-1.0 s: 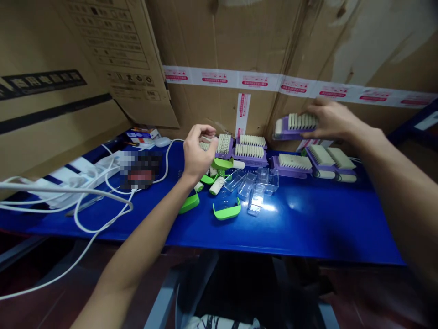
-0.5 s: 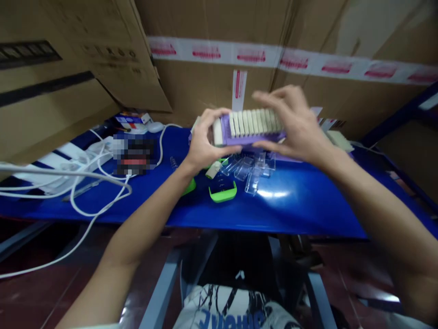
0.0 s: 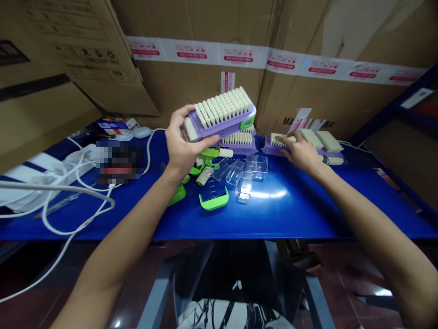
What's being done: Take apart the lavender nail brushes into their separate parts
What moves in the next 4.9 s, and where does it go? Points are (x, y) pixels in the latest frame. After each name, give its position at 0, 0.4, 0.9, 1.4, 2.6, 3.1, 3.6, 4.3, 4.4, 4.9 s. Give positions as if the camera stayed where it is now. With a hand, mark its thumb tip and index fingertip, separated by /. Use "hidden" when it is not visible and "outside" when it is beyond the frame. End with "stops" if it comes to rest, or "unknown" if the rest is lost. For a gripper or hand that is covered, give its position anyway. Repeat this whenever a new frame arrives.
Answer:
lavender nail brush: (222, 115) (223, 117) (257, 148) (294, 126) (275, 171) (270, 174) (265, 170) (285, 171) (282, 186) (249, 143)
lavender nail brush: (279, 144) (273, 135) (290, 129) stops
white roller with green ends: (191, 129) (193, 130) (224, 146) (261, 118) (251, 168) (254, 174) (236, 152) (229, 162) (228, 162) (226, 164)
green end cap: (248, 122) (248, 124) hidden hidden hidden hidden hidden (279, 195) (288, 212) (272, 154)
clear plastic roller cover: (188, 131) (189, 131) (218, 147) (232, 150) hidden hidden hidden hidden hidden hidden
left hand: (219, 143)/(194, 108) (220, 141)/(197, 109) (240, 168)/(232, 127) (238, 164)/(233, 135) (263, 176)/(265, 161) (257, 176)/(265, 171) (245, 155)/(243, 147) (249, 171)/(251, 140) (258, 190)/(264, 145) (237, 151)/(224, 126)
right hand: (280, 150)/(275, 138) (276, 138)/(273, 129) (259, 169)/(262, 130) (292, 144)/(301, 121) (267, 172)/(267, 164) (259, 181)/(268, 176) (258, 179)/(252, 154) (280, 135)/(269, 144) (268, 147)/(257, 151) (280, 151)/(268, 135)

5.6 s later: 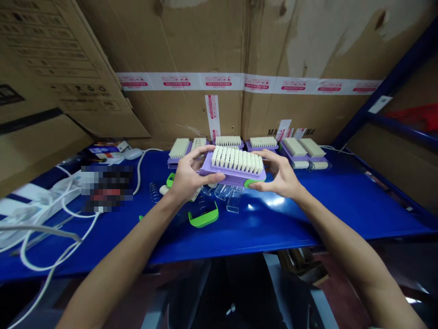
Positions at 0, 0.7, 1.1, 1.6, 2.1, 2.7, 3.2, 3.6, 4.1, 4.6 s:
lavender nail brush: (234, 167) (214, 153) (208, 148) (224, 162) (231, 165) (241, 160) stops
green end cap: (254, 184) (258, 159) (263, 157) (278, 142) (263, 155) (263, 156) (239, 174) (236, 177) (235, 175) (233, 172)
flat green pusher plate: hidden hidden hidden (247, 121) (221, 153) (183, 143) (230, 174) (224, 173) (226, 171) hidden
metal coil spring: hidden (247, 159) (249, 155) (261, 131) (241, 157) (228, 183) (216, 208) (229, 216) (240, 216) (248, 214)
left hand: (226, 180)/(216, 151) (206, 157)/(197, 137) (199, 156)/(183, 131) (219, 173)/(205, 148) (225, 177)/(210, 149) (195, 146)/(192, 134) (233, 176)/(232, 173) (233, 177)/(232, 175) (233, 179)/(228, 176) (230, 170)/(226, 162)
right hand: (243, 189)/(243, 158) (251, 175)/(249, 146) (254, 168)/(255, 156) (268, 153)/(273, 139) (251, 169)/(254, 155) (250, 170)/(258, 139) (241, 192)/(238, 156) (242, 193)/(230, 161) (239, 184)/(227, 167) (239, 176)/(234, 166)

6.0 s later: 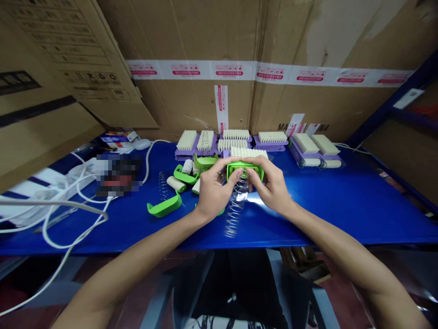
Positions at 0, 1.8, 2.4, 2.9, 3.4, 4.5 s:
lavender nail brush: (248, 154) (248, 154) (248, 154) (248, 154) (248, 154) (285, 143)
green end cap: (244, 169) (231, 139) (235, 139) (235, 141) (234, 141) (204, 145)
metal coil spring: (235, 208) (211, 150) (222, 157) (219, 153) (229, 138) hidden
left hand: (243, 169)/(242, 159) (231, 135)/(226, 133) (236, 136)/(228, 132) (237, 136)/(228, 135) (234, 136)/(233, 130) (204, 136)/(202, 137)
right hand: (247, 170)/(239, 164) (234, 136)/(229, 130) (238, 137)/(233, 130) (233, 139)/(229, 132) (236, 133)/(239, 131) (290, 150)/(284, 133)

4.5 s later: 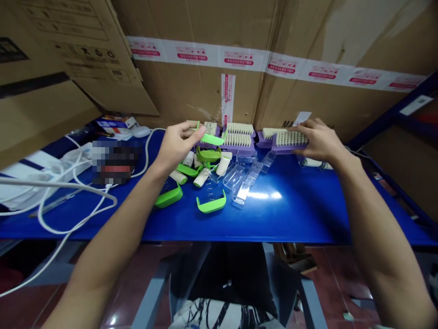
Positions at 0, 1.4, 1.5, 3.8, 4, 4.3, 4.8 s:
lavender nail brush: (290, 142) (277, 149) stops
green end cap: (211, 139) (215, 171) stops
left hand: (210, 130)/(207, 129) (199, 125)/(206, 134) (198, 127)/(207, 138) (174, 123)/(184, 127) (175, 123)/(186, 128) (180, 123)/(189, 130) (172, 129)/(173, 124)
right hand: (294, 149)/(290, 131) (234, 295)/(225, 292) (232, 290)/(223, 288) unknown

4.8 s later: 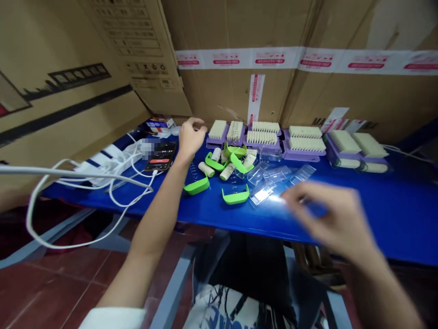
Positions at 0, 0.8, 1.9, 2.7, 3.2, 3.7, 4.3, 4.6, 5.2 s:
lavender nail brush: (344, 147) (344, 147) (344, 147) (339, 146) (359, 112) (281, 147) (270, 136) (277, 142) (276, 139)
white roller with green ends: (349, 164) (349, 164) (349, 164) (368, 143) (382, 128) (311, 155) (293, 142) (300, 150) (302, 135)
clear plastic roller cover: (350, 166) hidden hidden hidden (382, 131) (317, 157) (302, 179) (309, 186) (309, 186)
left hand: (206, 128)/(206, 123) (225, 131)/(218, 133) (224, 129)/(219, 134) (234, 118)/(233, 125) (244, 128)/(247, 113) (257, 150)/(277, 142) (242, 141)/(266, 125) (249, 144)/(268, 131) (256, 149)/(270, 127)
right hand: (274, 195)/(279, 201) (300, 162)/(314, 133) (294, 159)/(318, 128) (326, 159)/(351, 148) (343, 135)/(385, 104) (295, 170)/(302, 123) (288, 162)/(294, 148) (296, 164)/(294, 131) (297, 148)/(300, 147)

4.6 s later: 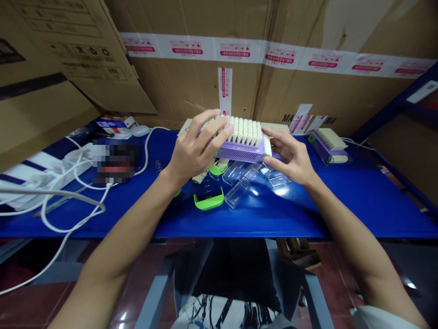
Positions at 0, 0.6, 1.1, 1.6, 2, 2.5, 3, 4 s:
lavender nail brush: (240, 140) (240, 136) (264, 139) (261, 178) (269, 184) (274, 187) (279, 187) (287, 164)
white roller with green ends: (267, 146) (267, 131) (256, 146) (246, 160) (253, 169) (259, 165) (244, 149) hidden
left hand: (216, 143)/(233, 128) (225, 148)/(235, 123) (264, 176)/(283, 167) (261, 170)/(261, 153) (266, 179)/(263, 166) (263, 168)/(267, 161) (250, 147)/(248, 139) (201, 142)/(186, 141)
right hand: (263, 161)/(260, 127) (264, 144)/(268, 143) (279, 132)/(293, 130) (263, 175)/(255, 159) (262, 178)/(264, 167) (264, 171)/(272, 164) (258, 173)/(259, 144) (289, 127)/(289, 134)

